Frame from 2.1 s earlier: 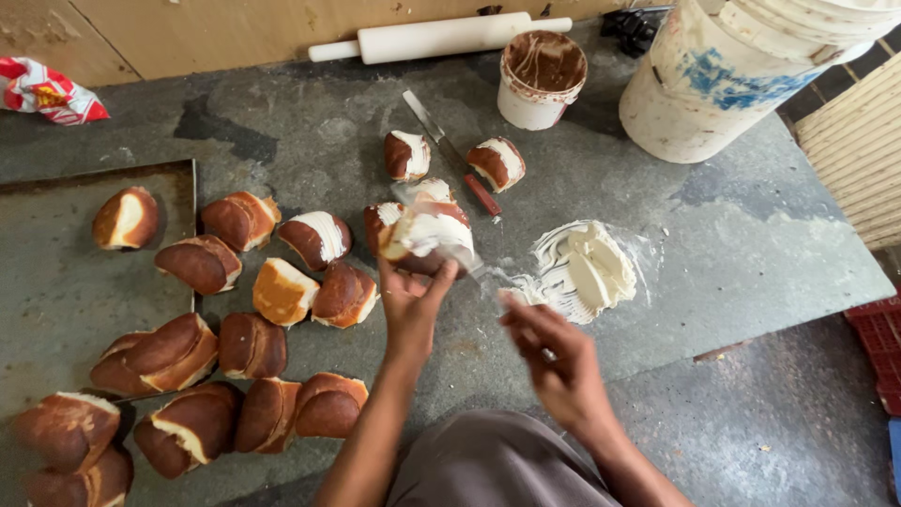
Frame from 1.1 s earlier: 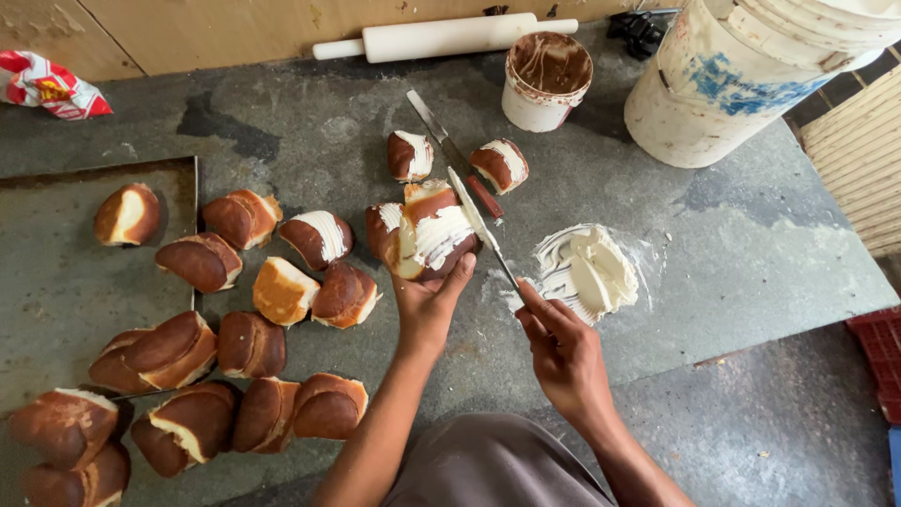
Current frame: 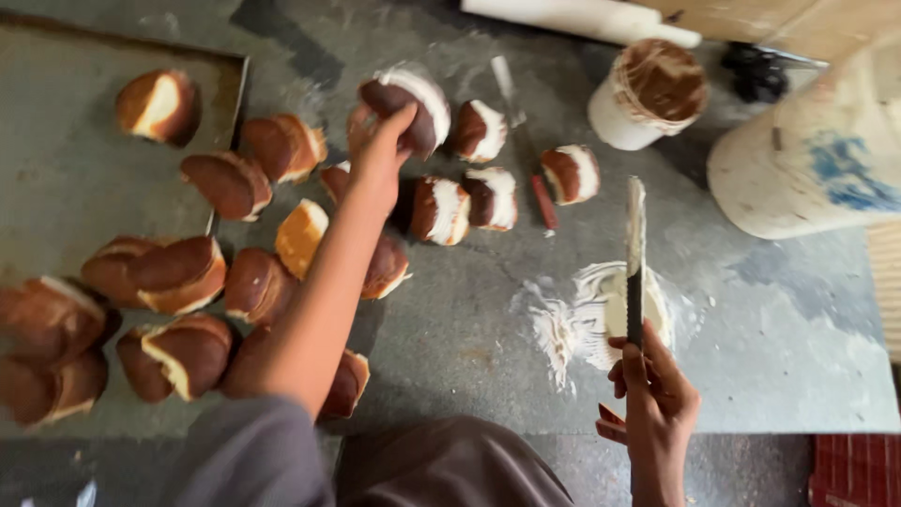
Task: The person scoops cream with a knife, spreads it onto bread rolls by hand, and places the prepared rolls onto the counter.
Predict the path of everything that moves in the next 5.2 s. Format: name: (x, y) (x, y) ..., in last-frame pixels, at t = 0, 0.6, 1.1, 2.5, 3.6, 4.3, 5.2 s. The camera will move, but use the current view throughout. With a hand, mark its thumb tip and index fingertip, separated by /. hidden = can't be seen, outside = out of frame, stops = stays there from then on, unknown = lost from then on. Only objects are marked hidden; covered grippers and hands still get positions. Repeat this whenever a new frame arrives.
long serrated knife: (635, 310) (611, 265) (722, 410) (577, 370) (531, 375) (610, 350) (613, 351)
reddish-brown bread roll: (384, 265) (388, 254) (415, 295) (499, 248) (523, 244) (515, 265) (534, 268)
left hand: (406, 106)/(382, 93) (392, 254)/(374, 222) (436, 300)/(416, 269) (487, 250)/(501, 230) (551, 284)/(497, 253) (513, 273)/(524, 250) (572, 307)/(521, 284)
right hand: (629, 352)/(644, 316) (613, 301)/(622, 270) (711, 401)/(715, 374) (579, 422)/(587, 385) (566, 420)/(549, 384) (611, 389)/(613, 355) (617, 376)/(622, 327)

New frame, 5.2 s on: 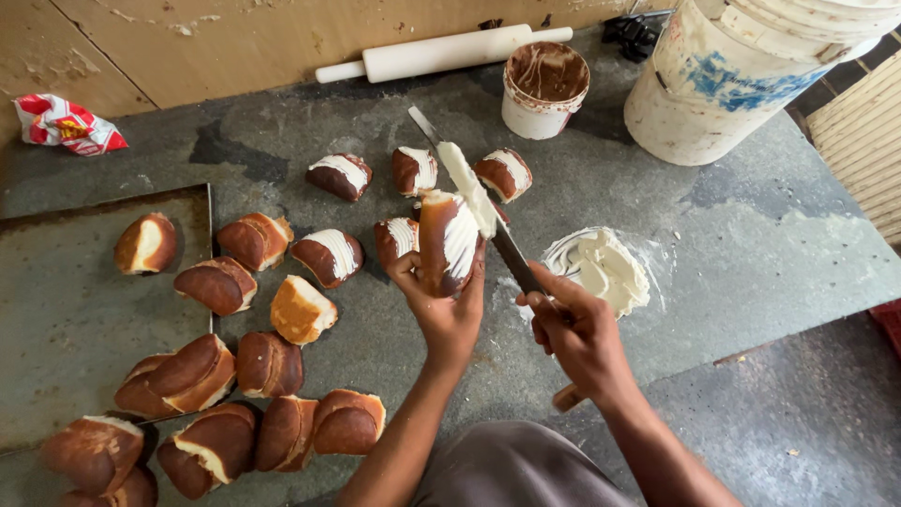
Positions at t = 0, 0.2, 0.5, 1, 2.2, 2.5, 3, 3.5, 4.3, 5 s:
long serrated knife: (527, 282) (504, 283) (486, 323) (599, 336) (648, 313) (651, 328) (616, 374) (631, 348) (509, 313) (528, 283)
reddish-brown bread roll: (449, 242) (448, 242) (445, 250) (416, 272) (376, 326) stops
golden-sided bread roll: (303, 310) (303, 310) (303, 310) (303, 310) (395, 250) (508, 312) (494, 335) (482, 298) (395, 231) (441, 228)
left hand: (479, 258)/(431, 254) (478, 259)/(430, 252) (459, 265)/(417, 251) (397, 282)/(382, 252) (397, 279)/(367, 246) (505, 369)/(503, 337) (477, 330)/(499, 318) (477, 317)/(455, 285) (385, 234)/(403, 217) (478, 244)/(419, 226)
right hand: (534, 300)/(529, 261) (523, 314)/(508, 274) (512, 363)/(494, 322) (620, 369)/(593, 330) (644, 326)/(644, 296) (651, 339)/(648, 311) (614, 369)/(603, 343) (630, 350)/(627, 324) (518, 340)/(510, 308) (533, 292)/(522, 260)

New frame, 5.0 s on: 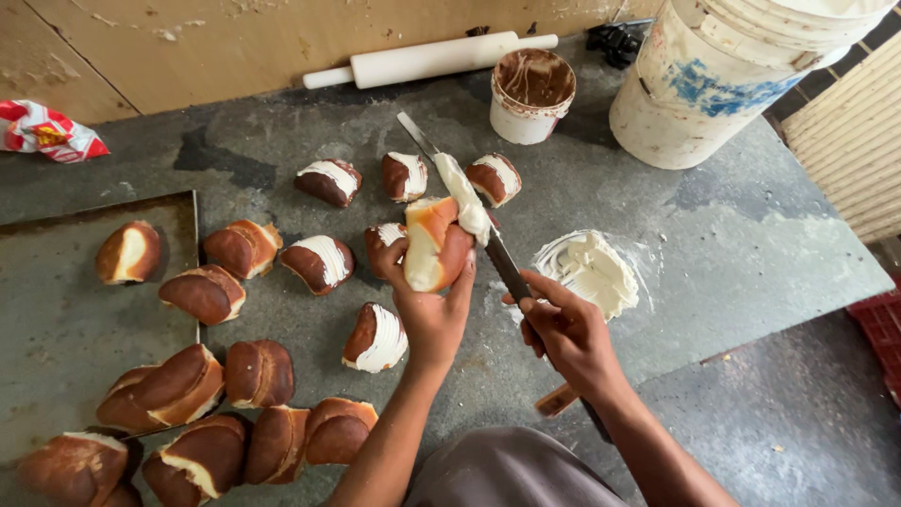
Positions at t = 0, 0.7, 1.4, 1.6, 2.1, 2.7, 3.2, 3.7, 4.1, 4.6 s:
long serrated knife: (522, 296) (527, 295) (498, 304) (518, 303) (510, 306) (500, 335) (515, 314) (492, 327) (538, 319) (526, 331)
golden-sided bread roll: (436, 245) (411, 263) (436, 272) (430, 271) (414, 266) (415, 270) (424, 267) (426, 273) (375, 275) (368, 291)
left hand: (472, 257)/(413, 239) (431, 276)/(424, 253) (472, 292)/(425, 262) (463, 287)/(416, 263) (453, 280)/(396, 261) (443, 295)/(396, 261) (461, 279)/(402, 263) (453, 290)/(407, 269) (388, 290)/(364, 264) (336, 296)/(351, 283)
right hand: (527, 305)/(516, 272) (541, 332)/(529, 299) (507, 330)/(493, 295) (521, 327)/(507, 293) (525, 331)/(516, 300) (536, 371)/(506, 338) (530, 331)/(519, 302) (520, 357)/(501, 324) (571, 353)/(551, 328) (548, 359)/(535, 328)

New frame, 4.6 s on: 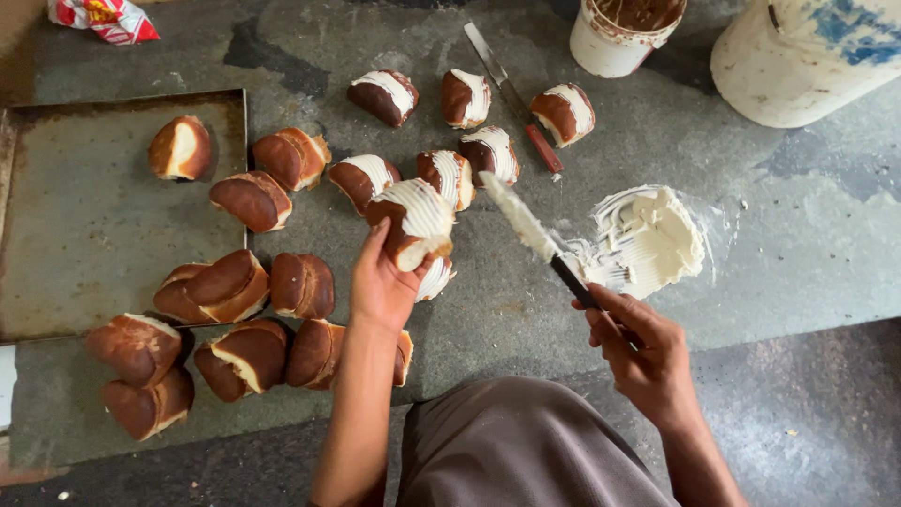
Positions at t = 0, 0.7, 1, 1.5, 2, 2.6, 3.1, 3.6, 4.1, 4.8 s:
long serrated knife: (577, 289) (571, 303) (577, 286) (561, 269) (622, 236) (639, 276) (560, 243) (622, 291) (580, 250) (624, 262)
golden-sided bread roll: (411, 223) (399, 221) (348, 248) (328, 244) stops
oval brown bread roll: (251, 200) (251, 200) (251, 200) (243, 192) (243, 188) (449, 221) (498, 219) (481, 169) (517, 203) (422, 221)
left hand: (379, 224)/(394, 212) (376, 222)/(377, 216) (344, 245)/(318, 240) (235, 176)/(185, 191) (262, 178)/(221, 180) (424, 215)/(435, 204) (474, 213)/(490, 198) (487, 187)/(461, 150) (544, 228)/(492, 194) (414, 232)/(399, 194)
right hand: (596, 321)/(588, 286) (588, 332)/(576, 298) (592, 313)/(585, 279) (581, 304)/(574, 268) (631, 267)/(635, 241) (641, 284)/(641, 268) (567, 288)/(569, 252) (630, 314)/(625, 278) (596, 291)/(593, 250) (630, 308)/(634, 270)

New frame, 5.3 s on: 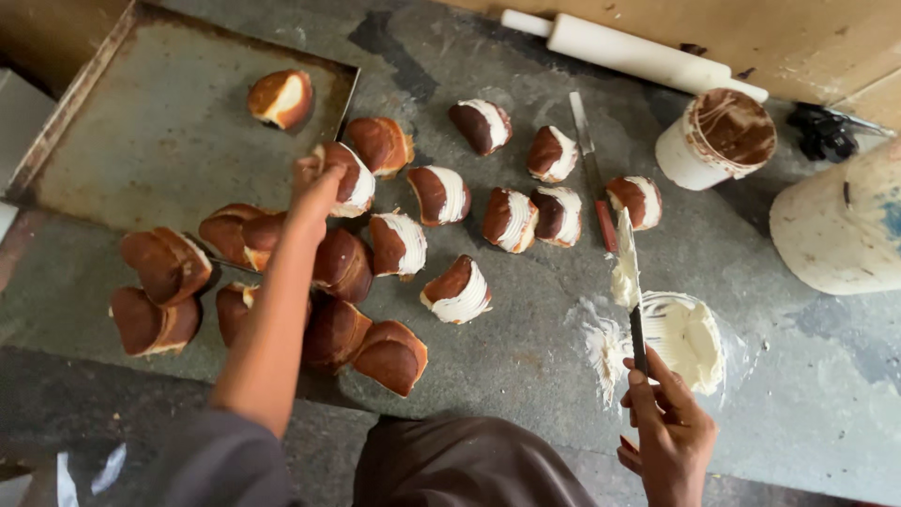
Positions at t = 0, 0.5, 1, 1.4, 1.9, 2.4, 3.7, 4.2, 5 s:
long serrated knife: (638, 338) (587, 289) (600, 295) (569, 300) (591, 354) (639, 338) (639, 349) (598, 295) (582, 303)
orange-brown bread roll: (379, 145) (380, 127) (392, 150) (506, 259) (521, 214) (559, 225) (472, 223) (525, 216) (509, 247)
left hand: (339, 165)/(326, 157) (385, 123)/(357, 126) (390, 145)/(387, 137) (491, 246)/(509, 236) (510, 211)/(530, 198) (607, 268)/(567, 204) (462, 234)/(469, 224) (570, 237)/(543, 199) (545, 273)/(506, 227)
right hand: (635, 378)/(648, 350) (586, 300)/(590, 277) (604, 325)/(604, 297) (565, 330)/(571, 293) (593, 390)/(598, 351) (649, 353)/(642, 316) (642, 387)/(654, 355) (604, 311)/(606, 281) (588, 340)/(594, 305)

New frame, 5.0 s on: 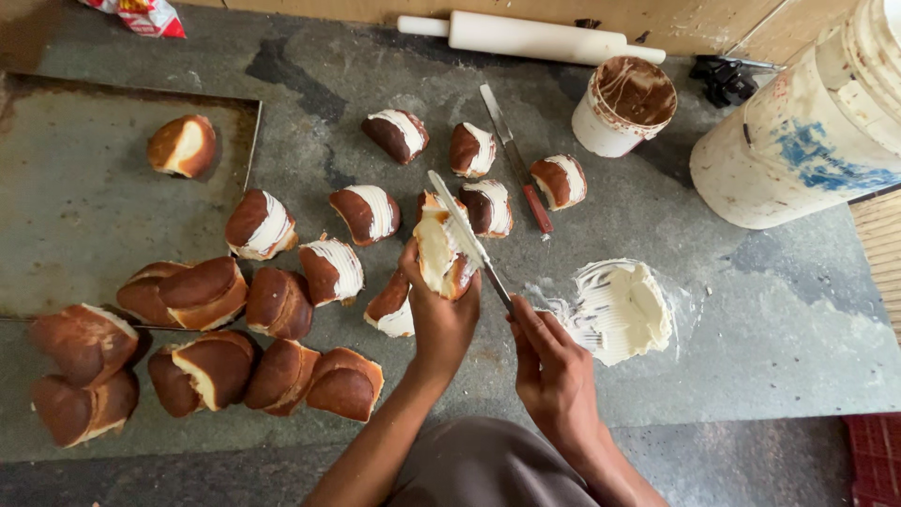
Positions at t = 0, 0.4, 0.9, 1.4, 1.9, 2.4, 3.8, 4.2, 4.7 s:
long serrated knife: (504, 296) (510, 288) (520, 234) (535, 243) (611, 287) (682, 350) (598, 326) (610, 293) (612, 330)
orange-brown bread roll: (445, 251) (366, 213) (299, 125) stops
round bread roll with pale patch: (182, 146) (182, 146) (182, 146) (218, 117) (450, 235) (481, 290) (505, 214) (532, 246) (534, 243)
left hand: (472, 272)/(422, 237) (383, 211)/(360, 192) (221, 97)/(181, 55) (206, 109)/(216, 105) (437, 220)/(450, 209) (482, 283)/(484, 277) (520, 241)/(486, 202) (559, 280)/(521, 241) (572, 272)/(512, 231)
right hand: (517, 330)/(515, 296) (525, 333)/(515, 301) (524, 260)/(524, 243) (544, 270)/(541, 250) (620, 314)/(619, 286) (676, 357)/(678, 335) (609, 340)/(600, 304) (621, 338)/(616, 296) (625, 342)/(616, 306)

